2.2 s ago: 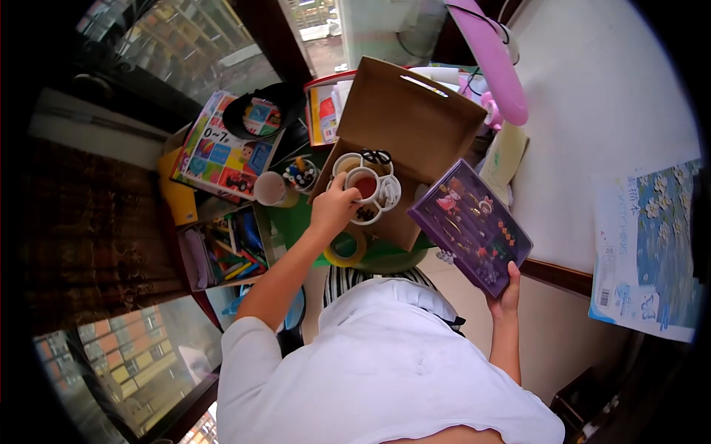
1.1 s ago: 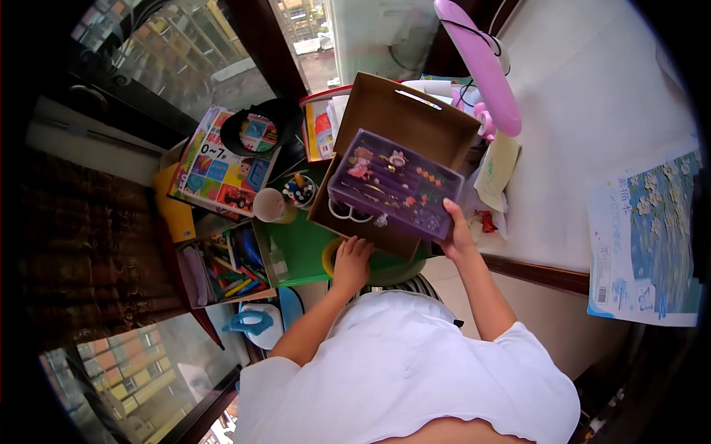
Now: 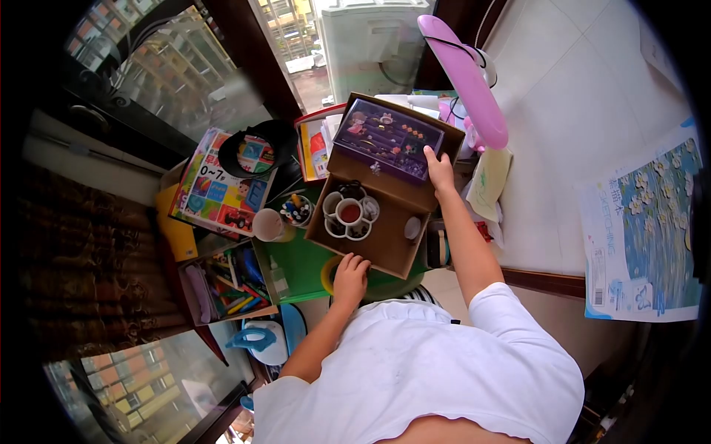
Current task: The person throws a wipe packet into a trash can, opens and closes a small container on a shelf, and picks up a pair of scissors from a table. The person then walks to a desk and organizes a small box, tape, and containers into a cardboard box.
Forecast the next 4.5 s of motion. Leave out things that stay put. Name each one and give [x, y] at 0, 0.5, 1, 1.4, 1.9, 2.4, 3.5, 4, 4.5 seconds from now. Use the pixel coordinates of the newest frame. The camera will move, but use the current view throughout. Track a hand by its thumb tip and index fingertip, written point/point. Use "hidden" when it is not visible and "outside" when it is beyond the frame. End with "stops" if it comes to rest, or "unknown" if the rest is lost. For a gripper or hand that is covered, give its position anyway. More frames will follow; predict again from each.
yellow tape roll: [331, 274] [331, 274] [341, 277] [340, 294] [412, 265] [393, 256] [389, 290] [400, 292] [441, 279]
small open box of supplies: [438, 246] [438, 246] [438, 246] [439, 248] [461, 270] [430, 258] [403, 251] stops
left hand: [362, 274]/[367, 263] [360, 274]/[365, 259] [338, 284]/[321, 277] [325, 295]/[313, 283] [388, 253]/[376, 226] [385, 239]/[370, 220] [345, 278]/[325, 252] [354, 279]/[334, 253] [395, 264]/[379, 241]
right hand: [425, 147]/[434, 152] [394, 170]/[386, 143] [441, 260]/[459, 237] [424, 260]/[450, 234] [459, 270]/[483, 247] [423, 248]/[445, 227] [383, 264]/[387, 233] [405, 234]/[406, 233] [417, 234]/[416, 230]

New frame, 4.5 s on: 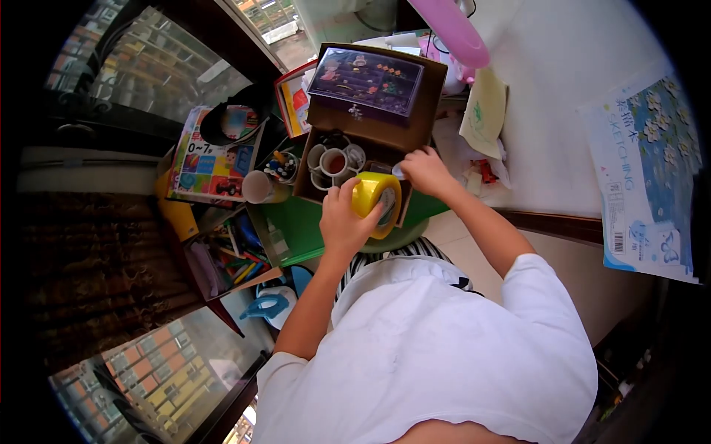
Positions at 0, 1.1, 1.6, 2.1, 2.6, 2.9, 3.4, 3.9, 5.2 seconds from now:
yellow tape roll: [375, 204] [429, 233] [432, 179] [438, 163] [424, 155] [422, 152] [385, 166] [376, 168] [393, 155]
small open box of supplies: [378, 169] [378, 169] [369, 192] [376, 191] [374, 187] [387, 189] [389, 203] stops
left hand: [379, 207]/[358, 184] [422, 252]/[430, 222] [347, 205]/[350, 201] [353, 189]/[357, 186] [352, 192]/[352, 187] [364, 199]/[363, 196] [367, 214]/[369, 206] [350, 209]/[349, 203] [360, 210]/[365, 197]
right hand: [408, 175]/[407, 172] [448, 255]/[440, 223] [452, 208]/[455, 175] [456, 193]/[461, 161] [439, 184]/[446, 155] [434, 182]/[441, 155] [414, 177]/[395, 148] [405, 159]/[375, 151] [408, 177]/[409, 146]

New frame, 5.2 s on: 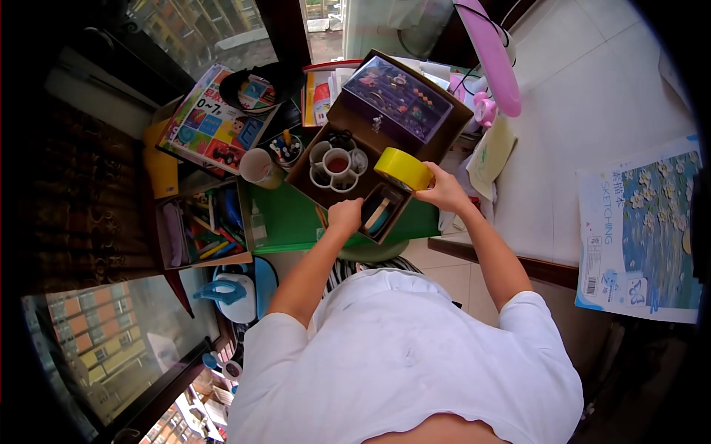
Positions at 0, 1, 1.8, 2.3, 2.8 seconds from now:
yellow tape roll: [403, 171] [388, 172] stops
small round white container: hidden hidden [361, 204] [337, 207] [338, 210]
left hand: [354, 214]/[361, 203] [354, 217]/[362, 204] [354, 234]/[356, 220] [336, 260]/[339, 250] [325, 304]/[329, 300]
right hand: [416, 194]/[422, 166] [394, 190]/[408, 166] [367, 190]/[364, 187] [349, 225]/[341, 216] [372, 308]/[368, 303]

